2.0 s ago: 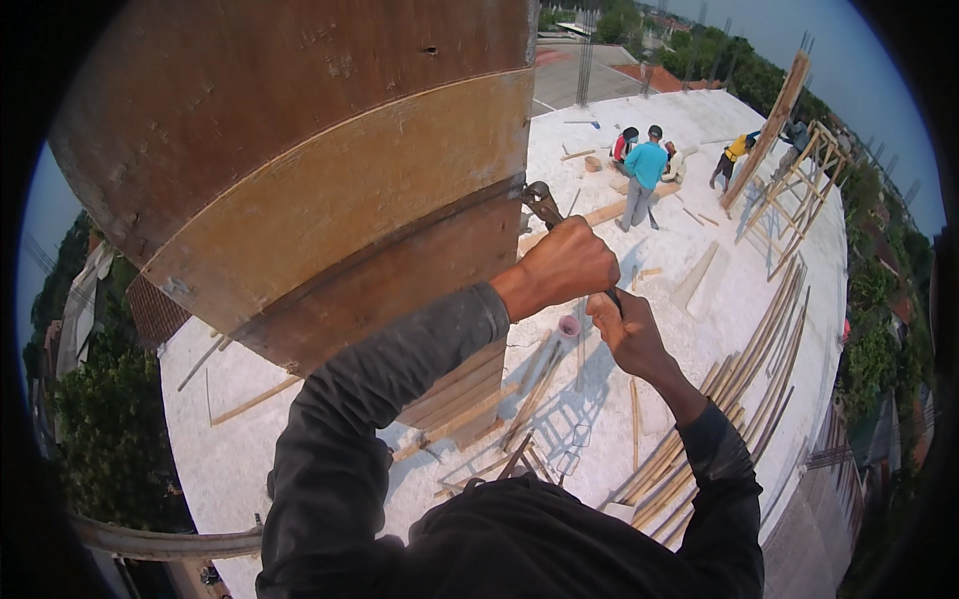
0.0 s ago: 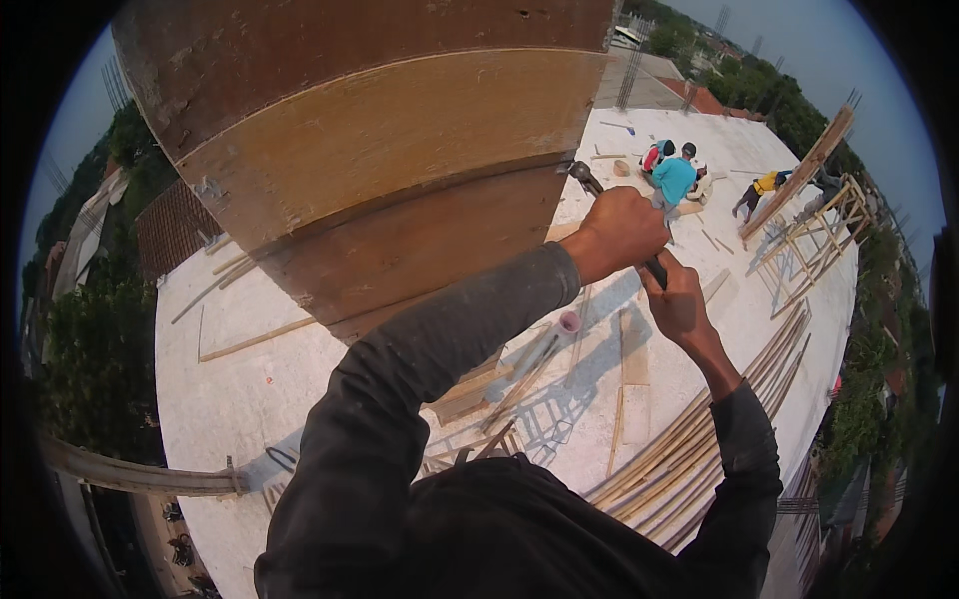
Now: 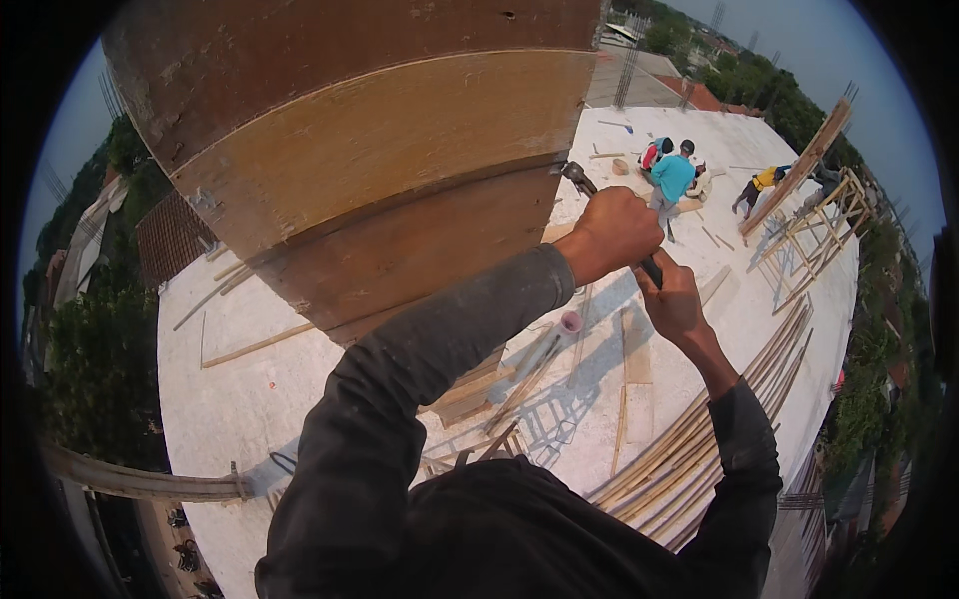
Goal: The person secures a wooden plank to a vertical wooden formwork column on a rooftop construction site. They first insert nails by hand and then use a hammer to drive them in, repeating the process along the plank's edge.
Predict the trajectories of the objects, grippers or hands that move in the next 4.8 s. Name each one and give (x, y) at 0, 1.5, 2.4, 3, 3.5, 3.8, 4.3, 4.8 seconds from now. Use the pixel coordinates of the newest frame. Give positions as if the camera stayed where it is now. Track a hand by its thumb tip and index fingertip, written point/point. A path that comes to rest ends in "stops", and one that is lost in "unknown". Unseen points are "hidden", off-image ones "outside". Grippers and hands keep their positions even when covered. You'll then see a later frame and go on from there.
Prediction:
black-handled steel pincers: (613, 219) (583, 204) (597, 206) (592, 212) (604, 209) (616, 201) (624, 205) (608, 213)
left hand: (630, 243)/(623, 243) (605, 215)/(603, 216) (609, 232)/(601, 230) (603, 240)/(593, 240) (612, 243)/(612, 239) (430, 239)/(354, 209) (298, 205)/(264, 181) (273, 208)/(263, 186)
right hand: (636, 267)/(641, 262) (610, 254)/(620, 247) (616, 253)/(622, 268) (598, 264)/(601, 276) (609, 263)/(612, 284) (617, 252)/(627, 277) (621, 249)/(635, 274) (608, 254)/(619, 281)

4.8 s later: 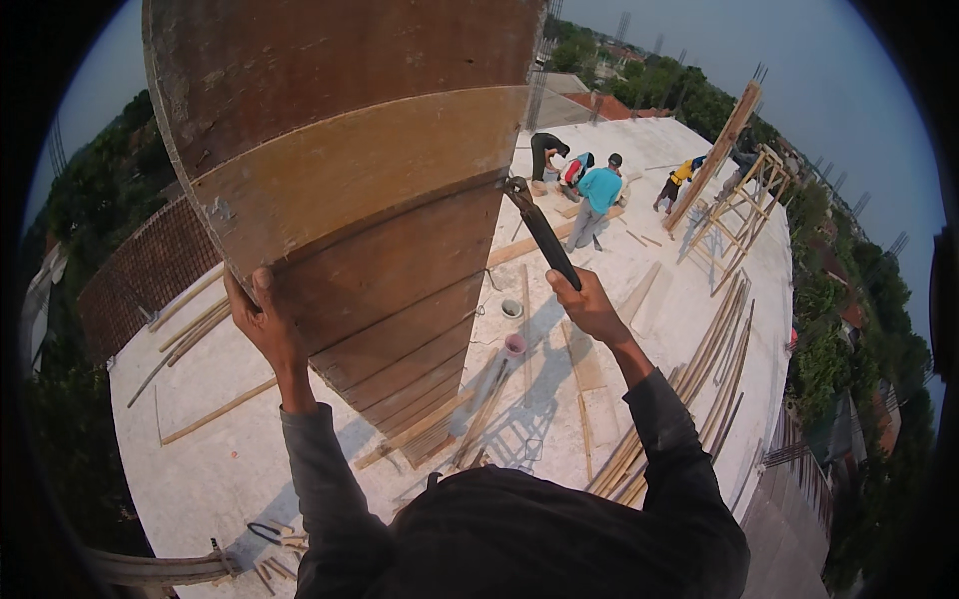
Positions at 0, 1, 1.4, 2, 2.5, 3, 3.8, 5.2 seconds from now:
black-handled steel pincers: (545, 237) (546, 235) (545, 237) (540, 235) (540, 235) (540, 235) (559, 230) (577, 208)
left hand: (256, 264)/(236, 244) (257, 263)/(241, 246) (258, 264)/(239, 249) (268, 260)/(236, 244) (302, 254)/(240, 242) (305, 248)/(239, 237) (319, 246)/(242, 232) (302, 255)/(241, 246)
right hand: (551, 271)/(564, 294) (551, 273)/(563, 295) (550, 274)/(561, 296) (543, 272)/(552, 293) (541, 271)/(548, 291) (543, 271)/(549, 291) (573, 264)/(582, 287) (615, 245)/(614, 223)

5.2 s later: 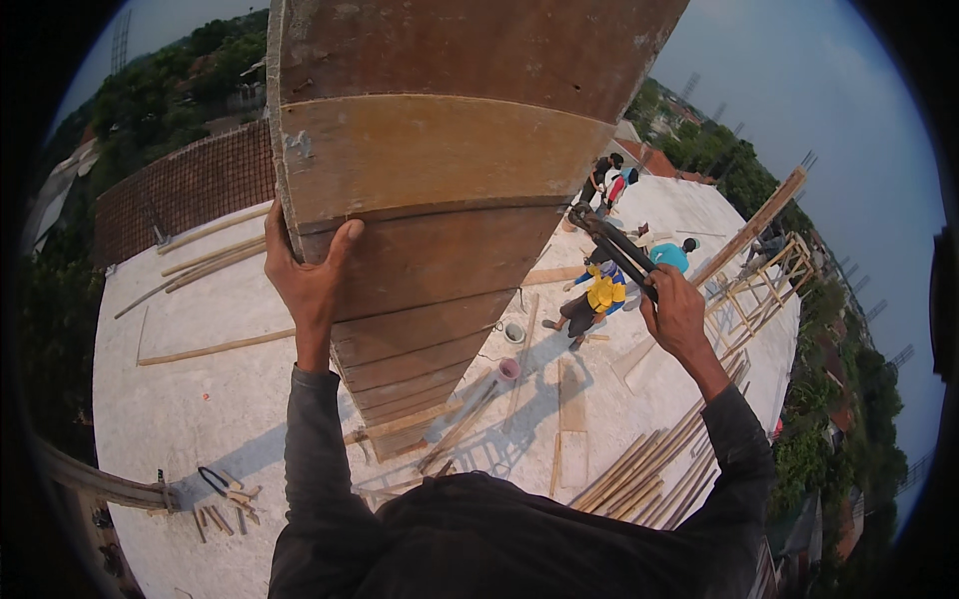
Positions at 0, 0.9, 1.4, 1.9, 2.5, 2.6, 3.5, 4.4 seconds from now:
black-handled steel pincers: (620, 252) (623, 243) (620, 242) (614, 256) (583, 266) (581, 266) (593, 267) (634, 252)
left hand: (356, 220)/(294, 193) (353, 218)/(291, 192) (354, 216)/(293, 191) (352, 216)/(290, 191) (336, 223)/(288, 202) (333, 224)/(287, 203) (356, 261)/(271, 253) (619, 287)/(626, 282)
right hand: (646, 296)/(652, 274) (660, 285)/(652, 247) (655, 285)/(653, 259) (621, 287)/(633, 312) (582, 297)/(582, 312) (579, 299)/(577, 314) (596, 295)/(594, 315) (650, 249)/(638, 275)

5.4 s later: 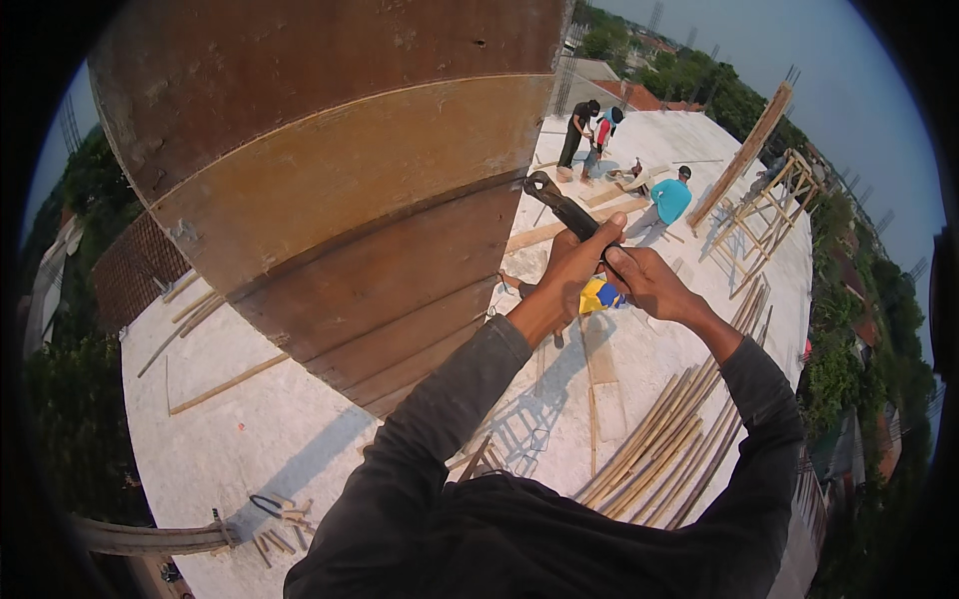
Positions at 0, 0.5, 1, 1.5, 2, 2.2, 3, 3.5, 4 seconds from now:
black-handled steel pincers: (581, 225) (560, 235) (587, 234) (591, 209) (576, 219) (581, 218) (570, 228) (560, 237) (568, 245)
left hand: (618, 215)/(620, 241) (596, 237)/(598, 256) (583, 197)/(612, 230) (591, 166)/(621, 190) (601, 187)/(611, 203) (607, 188)/(615, 211) (457, 206)/(469, 187) (456, 211)/(464, 212) (462, 213)/(464, 215)
right hand: (611, 251)/(612, 283) (581, 270)/(574, 296) (618, 235)/(618, 286) (642, 249)/(639, 222) (625, 263)/(614, 234) (618, 267)/(621, 233) (580, 263)/(583, 287) (564, 269)/(566, 293) (575, 273)/(577, 302)

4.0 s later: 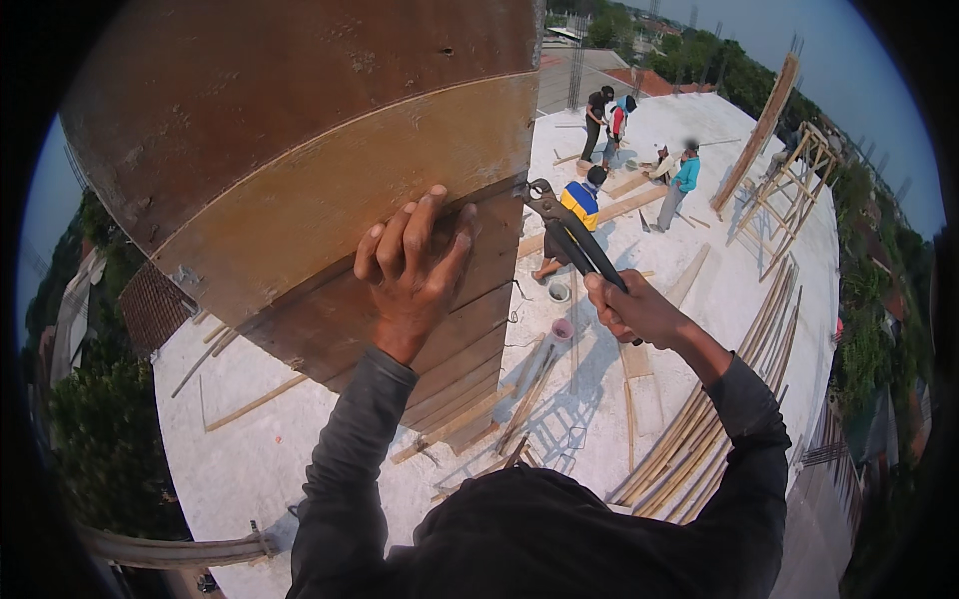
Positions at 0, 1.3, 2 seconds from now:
black-handled steel pincers: (580, 247) (513, 319) (544, 278)
left hand: (465, 225)/(467, 228) (266, 263)/(229, 245) (299, 266)/(243, 244)
right hand: (589, 276)/(594, 305) (515, 332)/(506, 319) (540, 284)/(525, 298)

